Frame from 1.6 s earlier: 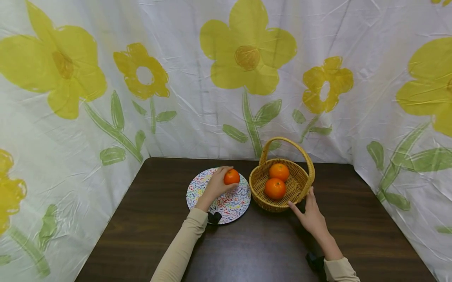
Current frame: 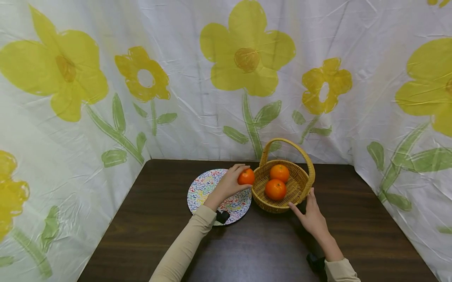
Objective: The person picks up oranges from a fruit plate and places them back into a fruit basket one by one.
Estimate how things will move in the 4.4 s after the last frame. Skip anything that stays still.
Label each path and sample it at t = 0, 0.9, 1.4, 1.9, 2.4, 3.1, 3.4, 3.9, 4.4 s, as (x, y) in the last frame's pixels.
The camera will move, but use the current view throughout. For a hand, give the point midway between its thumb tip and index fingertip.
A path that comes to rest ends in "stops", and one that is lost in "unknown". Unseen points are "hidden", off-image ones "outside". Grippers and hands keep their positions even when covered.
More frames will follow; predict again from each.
small orange: (246, 178) (254, 177) (259, 178) (263, 181) (263, 181) (265, 184) (265, 186) stops
left hand: (249, 177) (256, 177) (261, 178) (265, 180) (266, 181) (266, 184) (266, 186) stops

